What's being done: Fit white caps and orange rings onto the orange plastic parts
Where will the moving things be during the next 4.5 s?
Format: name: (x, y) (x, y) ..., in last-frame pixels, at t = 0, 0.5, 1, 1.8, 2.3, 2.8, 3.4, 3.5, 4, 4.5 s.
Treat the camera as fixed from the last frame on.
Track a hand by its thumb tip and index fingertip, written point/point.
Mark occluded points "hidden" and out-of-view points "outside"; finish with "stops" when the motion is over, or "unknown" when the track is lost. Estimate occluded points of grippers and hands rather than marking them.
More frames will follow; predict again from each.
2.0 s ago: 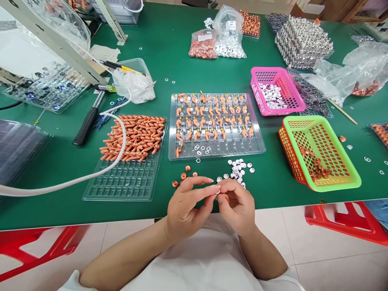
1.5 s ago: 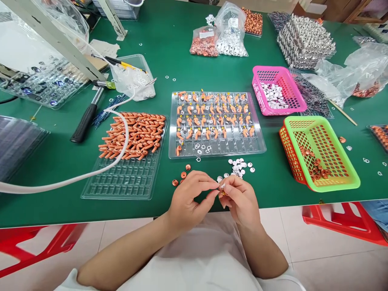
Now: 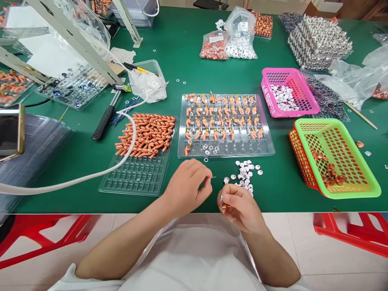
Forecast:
orange plastic part: (224, 205) (224, 222) (235, 229) (240, 207) (227, 207) (229, 197) (226, 197) (226, 197) (227, 196) (224, 189)
white round cap: (226, 180) (226, 180) (227, 180) (228, 181) (217, 197) (217, 193) (216, 194) (216, 194) (216, 194) (216, 191)
left hand: (207, 177)/(211, 182) (204, 134)/(204, 136) (235, 176)/(232, 177) (226, 181)/(231, 179) (218, 197)/(223, 191) (217, 196)/(217, 194) (214, 195)/(219, 196) (214, 195)/(220, 196) (213, 193)/(219, 197) (216, 193)/(220, 192)
right hand: (221, 194)/(226, 204) (222, 213)/(225, 219) (232, 222)/(236, 228) (237, 204)/(236, 208) (223, 205)/(220, 209) (224, 194)/(224, 199) (221, 194)/(221, 200) (221, 195)/(221, 201) (221, 194)/(222, 200) (222, 192)/(222, 193)

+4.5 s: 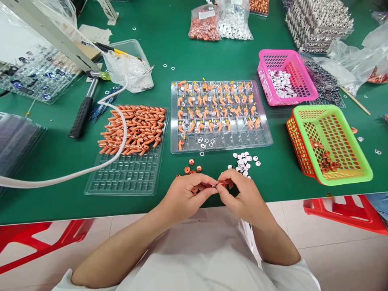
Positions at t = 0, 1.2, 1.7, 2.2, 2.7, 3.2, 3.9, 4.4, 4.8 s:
orange plastic part: (222, 184) (219, 190) (218, 191) (225, 194) (225, 193) (221, 196) (220, 190) (226, 192) (226, 186)
white round cap: (215, 186) hidden (217, 191) (224, 196) (224, 194) (220, 196) (218, 191) (222, 192) (226, 184)
orange ring: (199, 169) (199, 169) (199, 169) (199, 169) (201, 169) (207, 170) (216, 174) (215, 181) (217, 183)
left hand: (214, 189)/(218, 187) (213, 189)/(218, 190) (213, 192)/(217, 186) (188, 171)/(192, 167) (198, 170)/(201, 170) (201, 167)/(198, 171) (214, 180)/(219, 172) (214, 184)/(220, 180) (218, 187)/(222, 182)
right hand: (220, 187)/(221, 188) (221, 191)/(220, 191) (222, 192)/(217, 191) (228, 197)/(224, 200) (228, 196)/(224, 197) (224, 198)/(220, 198) (222, 195)/(217, 193) (226, 194)/(223, 195) (230, 186)/(227, 187)

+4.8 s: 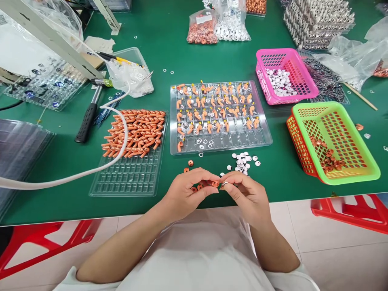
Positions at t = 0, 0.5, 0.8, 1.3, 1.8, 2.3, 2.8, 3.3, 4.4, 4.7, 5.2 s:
orange plastic part: (224, 186) (222, 188) (221, 187) (220, 185) (219, 188) (217, 192) (219, 190) (219, 186) (220, 189) (218, 192) (215, 198)
left hand: (216, 187)/(219, 182) (218, 189)/(222, 184) (217, 188)/(222, 183) (218, 188)/(224, 184) (217, 189)/(223, 186) (217, 194)/(223, 191) (212, 190)/(216, 187) (211, 188)/(216, 188) (214, 191)/(225, 186) (214, 194)/(222, 186) (213, 199)/(219, 194)
right hand: (227, 186)/(225, 188) (224, 185)/(225, 188) (222, 184)/(222, 188) (220, 185)/(221, 190) (220, 186)/(222, 193) (217, 189)/(222, 193) (219, 190)/(217, 188) (219, 187)/(218, 186) (221, 188)/(219, 192) (220, 191)/(218, 195) (219, 195)/(215, 200)

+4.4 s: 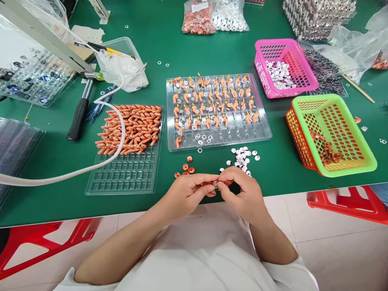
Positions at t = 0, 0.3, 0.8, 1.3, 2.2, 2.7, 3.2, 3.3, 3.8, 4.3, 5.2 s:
orange plastic part: (221, 184) (218, 187) (216, 193) (220, 182) (224, 182) (223, 188) (221, 179) (222, 179) (222, 181) (225, 178) (225, 180)
left hand: (214, 186)/(225, 181) (214, 189)/(222, 181) (214, 194)/(220, 189) (214, 181)/(219, 179) (219, 181)/(222, 181) (223, 190)/(222, 186) (223, 180)/(220, 180) (224, 180)/(221, 180) (223, 183)/(226, 177) (222, 182)/(227, 180) (222, 185)/(232, 179)
right hand: (222, 183)/(220, 187) (221, 186)/(219, 190) (219, 190)/(216, 195) (223, 188)/(219, 181) (232, 182)/(228, 179) (227, 184)/(225, 184) (230, 192)/(218, 190) (228, 191)/(215, 191) (228, 184)/(224, 183) (228, 185)/(227, 186) (229, 182)/(229, 185)

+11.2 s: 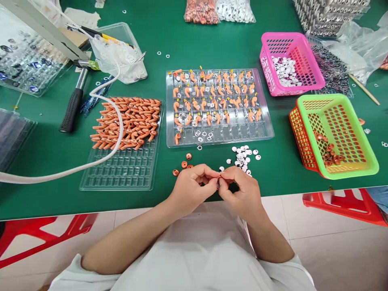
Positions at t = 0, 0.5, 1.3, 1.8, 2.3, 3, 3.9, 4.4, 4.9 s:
orange plastic part: (219, 179) (221, 172) (222, 177) (225, 172) (224, 170) (224, 189) stops
orange ring: hidden hidden (222, 177) hidden hidden (224, 186) stops
left hand: (218, 181)/(220, 179) (220, 177)/(219, 174) (220, 176)/(221, 174) (222, 175)/(225, 173) (219, 180)/(227, 175) (219, 187)/(228, 188) stops
right hand: (224, 181)/(220, 183) (219, 188)/(216, 182) (226, 181)/(226, 175) (227, 180)/(226, 174) (227, 178)/(224, 171) (227, 189)/(223, 183) stops

